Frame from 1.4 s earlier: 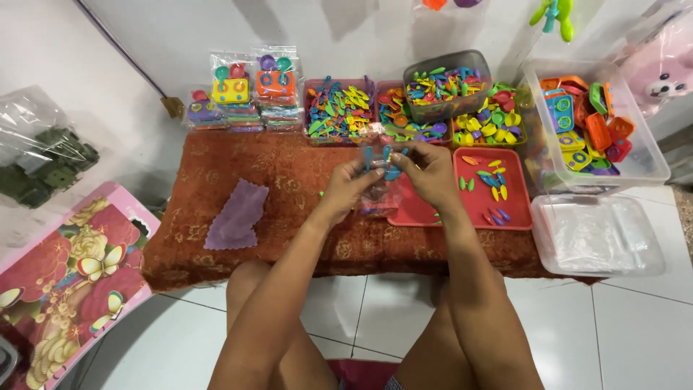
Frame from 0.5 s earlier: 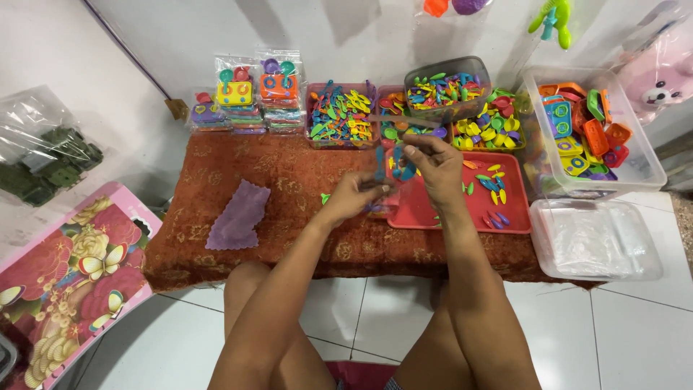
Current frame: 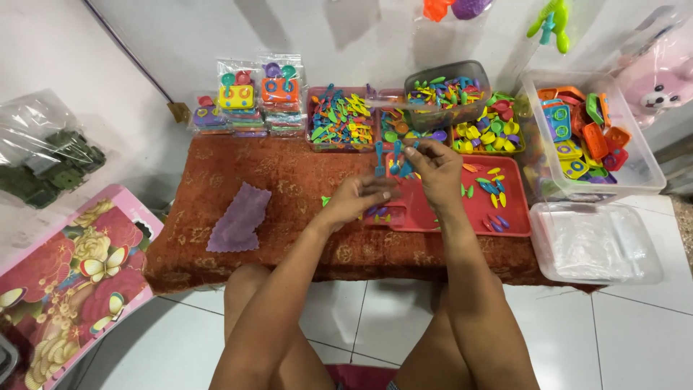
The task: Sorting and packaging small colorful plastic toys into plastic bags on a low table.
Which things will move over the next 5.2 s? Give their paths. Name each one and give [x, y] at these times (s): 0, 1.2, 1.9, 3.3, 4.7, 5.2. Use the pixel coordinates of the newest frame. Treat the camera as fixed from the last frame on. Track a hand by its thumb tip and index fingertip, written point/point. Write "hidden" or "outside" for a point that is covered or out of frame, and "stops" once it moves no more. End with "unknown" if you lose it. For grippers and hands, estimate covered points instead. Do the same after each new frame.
clear plastic bag with red toy stove: [392, 168] [388, 171] [395, 167] [390, 149] [385, 156] [387, 167]
left hand: [388, 197]/[392, 181] [388, 186]/[390, 185] [386, 197]/[390, 185] [386, 187]/[386, 177] [382, 179]/[381, 177] [389, 189]/[391, 183]

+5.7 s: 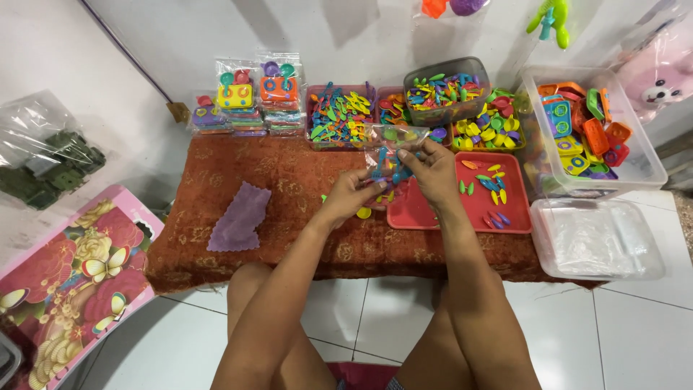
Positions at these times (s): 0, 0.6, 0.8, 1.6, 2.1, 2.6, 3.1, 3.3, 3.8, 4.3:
clear plastic bag with red toy stove: [388, 163] [384, 158] [385, 157] [384, 161] [388, 161] [387, 158] [383, 160] [380, 159] [380, 160] [401, 164]
bunch of blue toy utensils: [390, 166] [392, 161] [393, 162] [389, 164] [390, 164] [390, 169] [383, 172] [384, 174] [382, 175] [387, 200]
left hand: [389, 185]/[389, 177] [382, 180]/[383, 170] [384, 182]/[384, 171] [386, 182]/[385, 170] [385, 180]/[384, 165] [388, 189]/[385, 167] [385, 178]/[381, 168] [383, 174]/[381, 169] [379, 167]/[379, 164] [384, 182]/[388, 181]
right hand: [399, 152]/[401, 145] [403, 151]/[406, 144] [403, 152]/[406, 147] [395, 159]/[401, 149] [396, 151]/[402, 141] [400, 151]/[405, 144] [395, 157]/[402, 150] [394, 157]/[400, 149] [393, 159]/[402, 137] [420, 139]/[411, 127]

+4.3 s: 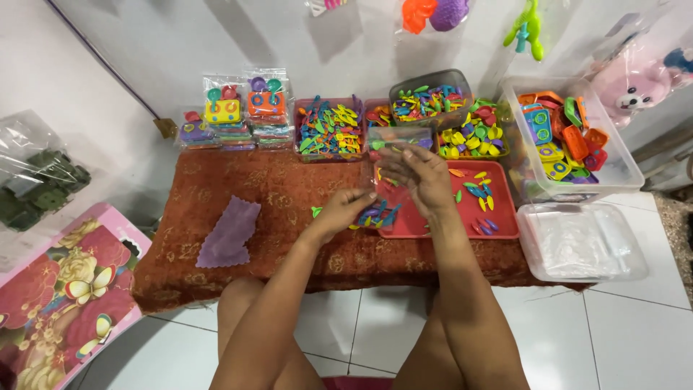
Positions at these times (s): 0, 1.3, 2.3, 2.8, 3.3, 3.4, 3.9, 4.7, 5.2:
clear plastic bag with red toy stove: [390, 179] [276, 161] [277, 185] [293, 187] [316, 196] [323, 199] [349, 216] stops
yellow toy frying pan: [353, 224] [353, 224] [343, 225] [354, 202] [366, 183] [376, 169] [378, 175] [382, 172] [370, 183]
left hand: [374, 196]/[378, 195] [273, 162]/[283, 150] [261, 165]/[277, 163] [278, 167]/[294, 165] [307, 172]/[317, 179] [320, 179]/[328, 184] [352, 202]/[358, 205] [354, 204]/[367, 208] [353, 204]/[364, 208]
right hand: [407, 154]/[397, 143] [345, 217]/[342, 208] [349, 231]/[352, 222] [361, 204]/[356, 200] [375, 179]/[369, 171] [387, 165]/[385, 157] [380, 168]/[389, 159] [382, 163]/[389, 157] [368, 176]/[375, 169]

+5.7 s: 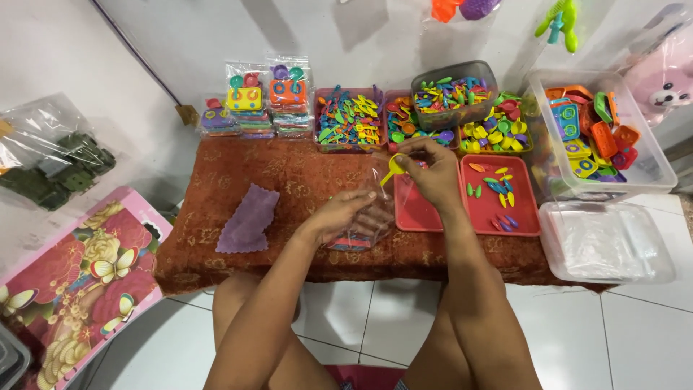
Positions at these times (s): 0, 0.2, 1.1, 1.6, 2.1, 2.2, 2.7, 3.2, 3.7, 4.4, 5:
clear plastic bag with red toy stove: [371, 205] [370, 203] [378, 188] [397, 170] [383, 201] [385, 216] [389, 262] [378, 255] [363, 255] [367, 248] [379, 254]
yellow toy frying pan: [395, 167] [388, 173] [399, 160] [408, 151] [400, 197] [401, 213] [390, 287] [387, 289] [383, 301] [382, 294] [380, 305]
left hand: [374, 194]/[381, 194] [375, 192]/[380, 190] [389, 196]/[388, 174] [383, 210]/[386, 191] [374, 243]/[379, 227] [376, 253]/[380, 238] [388, 306]/[394, 290] [388, 301]/[390, 287] [365, 290]/[381, 295] [370, 290]/[375, 283] [375, 297]/[375, 285]
right hand: [394, 159]/[401, 153] [386, 166]/[391, 159] [397, 152]/[402, 141] [411, 149]/[418, 132] [403, 183]/[402, 171] [408, 190]/[405, 177] [401, 279]/[410, 238] [407, 295]/[414, 279] [404, 302]/[403, 285] [409, 305]/[402, 289] [406, 319]/[403, 312]

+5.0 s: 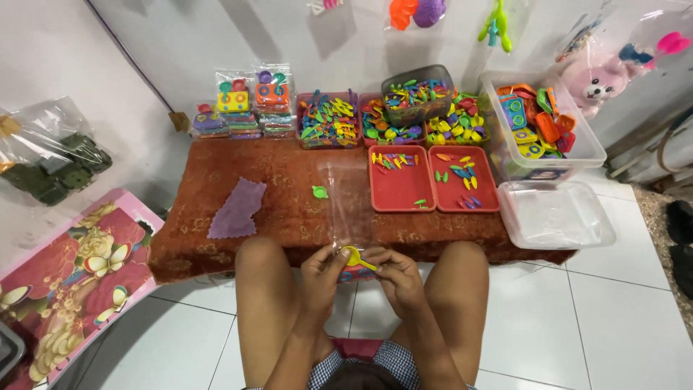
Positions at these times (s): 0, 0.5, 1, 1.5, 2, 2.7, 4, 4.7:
clear plastic bag with red toy stove: [350, 214] [348, 220] [356, 211] [365, 223] [364, 221] [350, 219] [291, 208] [272, 212]
yellow toy frying pan: [353, 258] [351, 260] [358, 251] [358, 253] [362, 257] [361, 257] [323, 244] [301, 247]
left hand: [347, 249]/[348, 243] [345, 249]/[349, 241] [353, 259]/[351, 243] [351, 258]/[352, 245] [351, 263]/[351, 253] [345, 257]/[349, 249] [301, 253]/[299, 235] [281, 252]/[278, 235]
right hand: [375, 268]/[372, 262] [385, 253]/[374, 254] [387, 245]/[383, 249] [381, 252]/[381, 250] [376, 255]/[378, 259] [375, 248]/[372, 250] [391, 264]/[474, 232] [317, 206]/[318, 188]

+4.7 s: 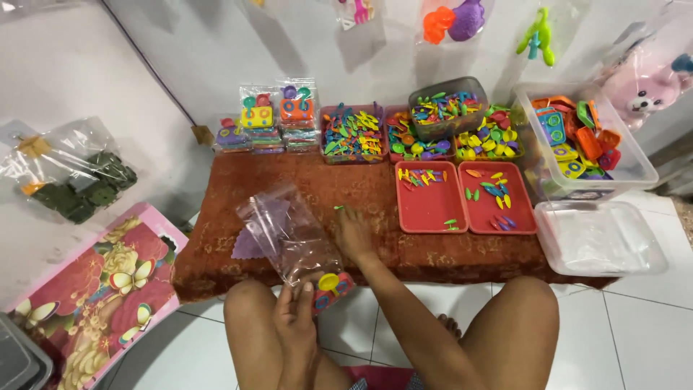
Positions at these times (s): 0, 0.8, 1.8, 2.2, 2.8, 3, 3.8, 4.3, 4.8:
clear plastic bag with red toy stove: [298, 244] [377, 265] [406, 285] [402, 283] [410, 285] [410, 291] [416, 288] [418, 289] [410, 288]
yellow toy frying pan: [329, 283] [390, 311] [408, 328] [414, 331] [404, 327] [404, 331] [412, 321] [414, 321] [423, 321]
green toy pot: [340, 208] [415, 237] [421, 272] [421, 274] [468, 261] [425, 261] [432, 260] [433, 255] [423, 267]
left hand: [309, 289]/[304, 268] [369, 310]/[369, 281] [391, 313]/[399, 286] [397, 303]/[408, 288] [397, 296]/[402, 288] [400, 302]/[404, 293] [407, 302]/[413, 291] [407, 303]/[414, 291] [426, 318]/[421, 283]
right hand: [340, 227]/[341, 208] [414, 255]/[410, 234] [422, 284]/[417, 274] [418, 282]/[416, 273] [460, 268]/[462, 262] [423, 268]/[420, 261] [425, 273]/[425, 259] [429, 269]/[429, 256] [423, 280]/[426, 277]

